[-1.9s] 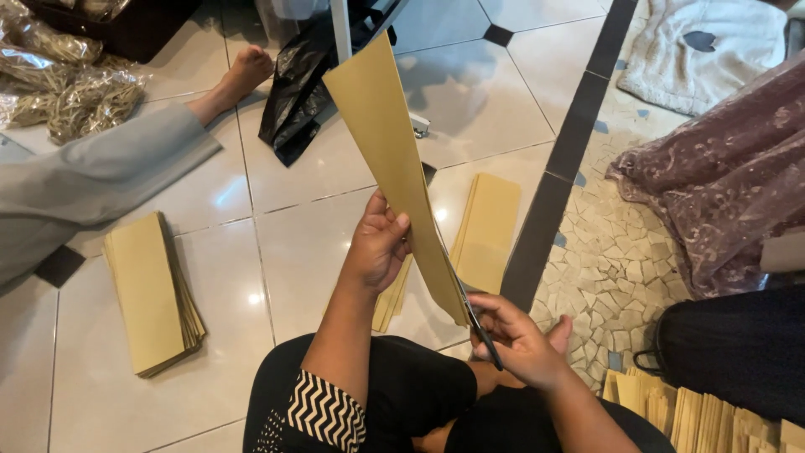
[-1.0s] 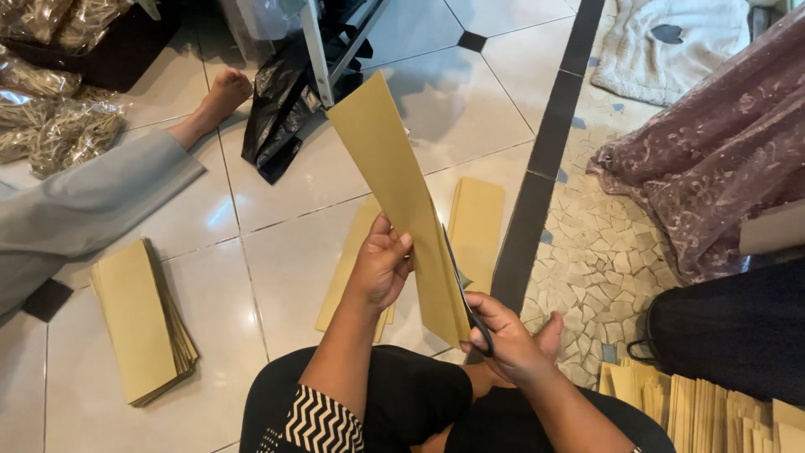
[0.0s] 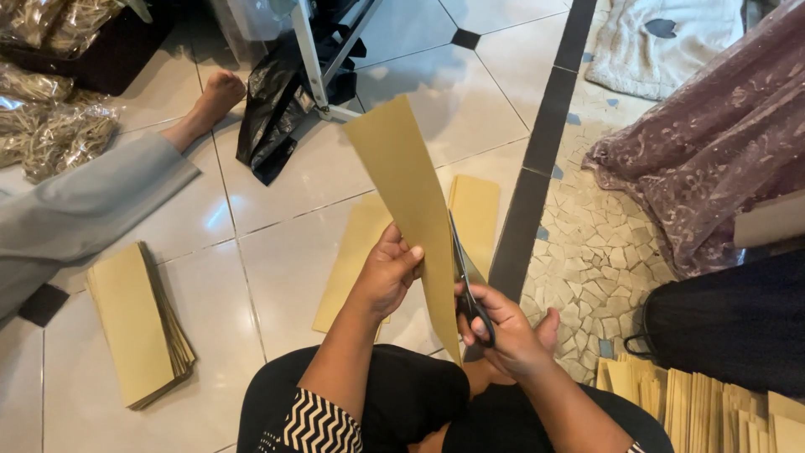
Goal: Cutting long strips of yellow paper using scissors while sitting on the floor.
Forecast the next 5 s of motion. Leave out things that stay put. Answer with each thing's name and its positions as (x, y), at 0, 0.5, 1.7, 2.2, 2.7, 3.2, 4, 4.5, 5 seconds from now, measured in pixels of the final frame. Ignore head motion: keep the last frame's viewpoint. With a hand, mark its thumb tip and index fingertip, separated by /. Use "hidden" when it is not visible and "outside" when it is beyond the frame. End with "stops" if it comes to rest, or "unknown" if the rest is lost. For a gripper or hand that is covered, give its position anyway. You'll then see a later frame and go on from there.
black-handled scissors: (467, 284) (465, 288) (489, 266) (500, 262) (520, 253) (539, 243) (561, 235) (550, 246) (453, 307)
long yellow paper envelope: (413, 211) (424, 231) (456, 257) (466, 264) (474, 278) (440, 303) (502, 292) (388, 185) (350, 194)
left hand: (422, 249)/(423, 220) (418, 246)/(407, 213) (444, 263)/(441, 233) (454, 276)/(450, 237) (458, 282)/(456, 246) (449, 283)/(466, 255) (480, 303)/(491, 283) (395, 227)/(387, 206) (357, 219)/(352, 210)
right hand: (476, 324)/(463, 286) (464, 326)/(456, 288) (492, 307)/(475, 274) (499, 299)/(489, 269) (519, 289)/(507, 257) (537, 268)/(527, 239) (549, 245)/(559, 225) (547, 268)/(542, 242) (480, 342)/(446, 317)

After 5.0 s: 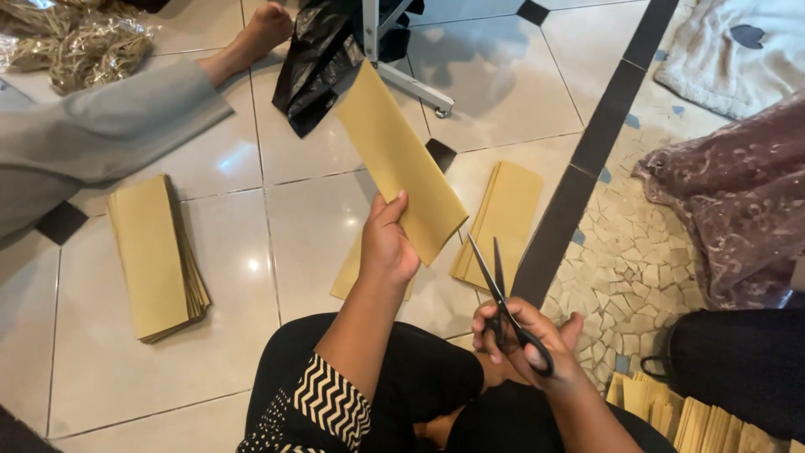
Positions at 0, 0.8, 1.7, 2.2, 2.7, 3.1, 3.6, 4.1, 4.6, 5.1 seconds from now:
black-handled scissors: (502, 306) (499, 308) (498, 301) (501, 298) (508, 297) (510, 297) (513, 297) (499, 288) (519, 283) (520, 282)
long yellow paper envelope: (401, 166) (417, 175) (396, 137) (414, 142) (425, 146) (427, 150) (435, 155) (422, 158) (430, 159) (430, 155)
left hand: (404, 193)/(400, 183) (415, 202)/(415, 189) (413, 192)/(404, 164) (431, 203)/(423, 172) (441, 210)/(432, 176) (444, 214)/(435, 181) (448, 217)/(443, 186) (446, 212)/(440, 188) (451, 216)/(444, 189) (451, 217)/(443, 189)
right hand: (529, 348)/(490, 314) (528, 355)/(487, 317) (521, 345)/(485, 309) (522, 344)/(490, 305) (526, 340)/(503, 299) (523, 336)/(505, 294) (520, 333)/(507, 296) (499, 323)/(493, 283) (531, 327)/(517, 294) (540, 321)/(510, 303)

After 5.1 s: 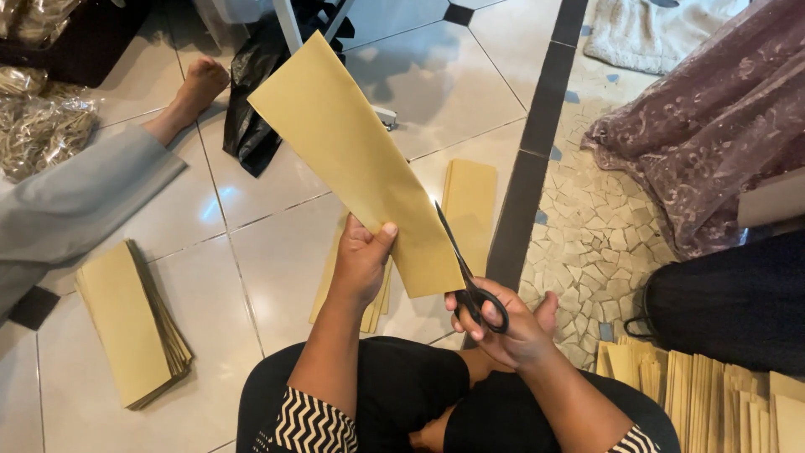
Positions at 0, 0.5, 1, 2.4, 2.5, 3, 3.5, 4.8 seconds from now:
black-handled scissors: (465, 273) (476, 276) (481, 272) (486, 280) (483, 279) (484, 273) stops
long yellow paper envelope: (360, 170) (368, 177) (366, 175) (366, 188) (369, 190) (388, 204) (409, 210) (424, 261)
left hand: (391, 224)/(382, 198) (396, 226)/(387, 206) (393, 230)/(387, 205) (370, 227)/(387, 224) (371, 226)/(390, 224) (394, 231)/(399, 254) (403, 242)/(407, 266) (397, 242)/(418, 221)
right hand: (487, 307)/(462, 295) (489, 309)/(463, 276) (508, 308)/(475, 275) (521, 311)/(480, 287) (515, 314)/(476, 288) (507, 311)/(477, 280) (504, 309)/(460, 279) (505, 315)/(472, 283)

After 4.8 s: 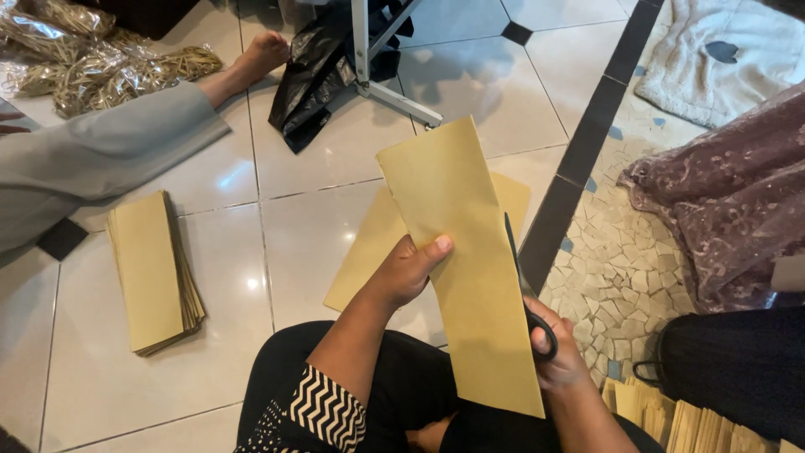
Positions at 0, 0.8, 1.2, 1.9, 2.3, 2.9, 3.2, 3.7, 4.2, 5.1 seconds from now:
black-handled scissors: (521, 286) (536, 275) (542, 273) (553, 266) (616, 255) (583, 247) (590, 246) (606, 238) (602, 243) (533, 261)
long yellow paper envelope: (467, 264) (510, 289) (511, 293) (543, 309) (499, 272) (390, 247) (393, 249) (343, 271) stops
long yellow paper envelope: (511, 211) (511, 211) (511, 211) (511, 211) (511, 211) (511, 211) (511, 211) (497, 236) (504, 213) (584, 258)
left hand: (446, 240)/(467, 224) (474, 263)/(490, 253) (481, 268)/(497, 261) (492, 280)/(503, 277) (463, 252)/(454, 260) (383, 229)/(365, 209) (421, 232)/(411, 212) (481, 275)/(471, 236) (458, 240)/(457, 227) (495, 267)/(501, 256)
right hand: (537, 333)/(502, 296) (547, 319)/(513, 283) (548, 311)/(522, 280) (560, 302)/(539, 276) (617, 274)/(601, 245) (585, 261)/(573, 244) (590, 257)/(580, 242) (606, 251)/(595, 239) (600, 253)/(595, 240) (521, 278)/(529, 252)

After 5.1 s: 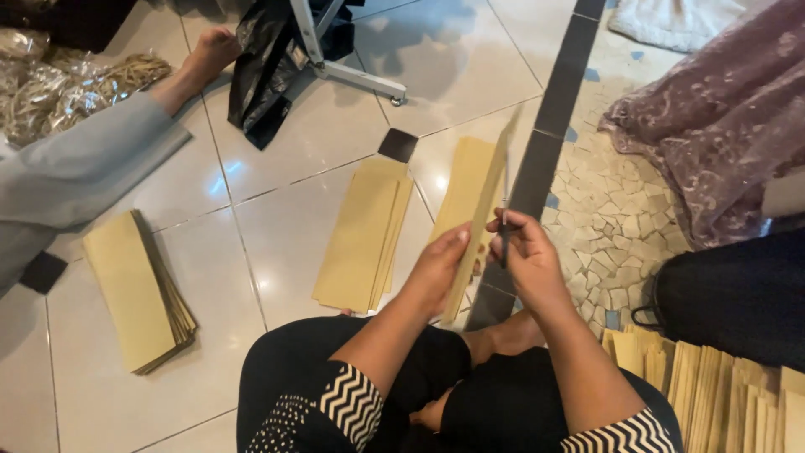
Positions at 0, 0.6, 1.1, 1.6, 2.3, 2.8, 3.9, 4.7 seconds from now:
black-handled scissors: (504, 220) (461, 298) (443, 301) (440, 290) (457, 288) (465, 286) (483, 264) (491, 261)
long yellow paper envelope: (483, 216) (240, 174) (244, 171) (242, 163) (202, 140) (171, 151) hidden (283, 135)
left hand: (469, 232)/(476, 220) (351, 184)/(353, 163) (355, 187)/(356, 168) (359, 185)/(355, 162) (369, 189)/(340, 145) (389, 198)/(365, 150) (418, 214)/(401, 163) (430, 220)/(413, 172)
right hand: (494, 240)/(500, 212) (486, 342)/(448, 314) (475, 344)/(443, 305) (463, 335)/(442, 293) (482, 334)/(456, 291) (484, 331)/(456, 291) (495, 312)/(478, 271) (506, 306)/(479, 266)

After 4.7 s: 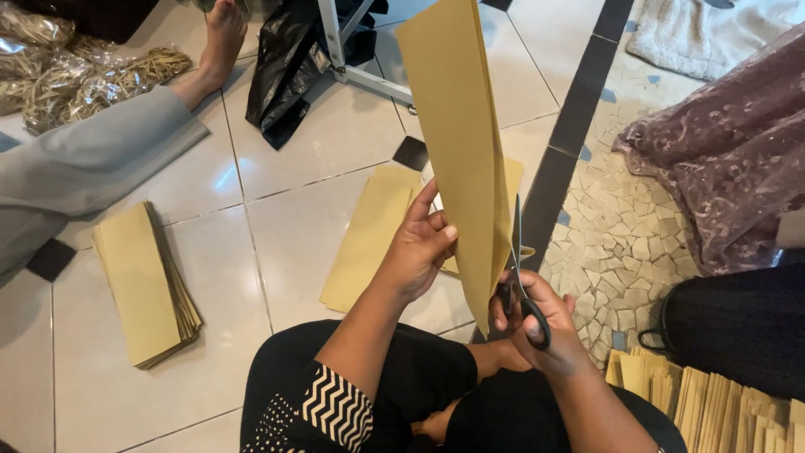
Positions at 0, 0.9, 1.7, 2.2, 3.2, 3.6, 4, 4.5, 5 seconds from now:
black-handled scissors: (514, 274) (522, 265) (510, 269) (513, 264) (550, 248) (561, 248) (596, 245) (557, 239) (607, 224)
long yellow paper envelope: (462, 151) (481, 167) (458, 201) (477, 227) (505, 250) (512, 257) (515, 268) (476, 300) (532, 263)
left hand: (453, 229)/(438, 181) (469, 241)/(459, 192) (448, 230)/(437, 181) (469, 246)/(463, 199) (482, 264)/(482, 215) (490, 272)/(491, 222) (490, 278)/(491, 227) (488, 279)/(506, 279) (500, 298)/(511, 272)
right hand: (530, 320)/(501, 278) (524, 308)/(507, 268) (509, 314)/(505, 272) (508, 312)/(506, 274) (547, 294)/(540, 251) (557, 292)/(550, 247) (588, 286)/(584, 242) (549, 273)/(548, 235) (589, 235)/(606, 211)

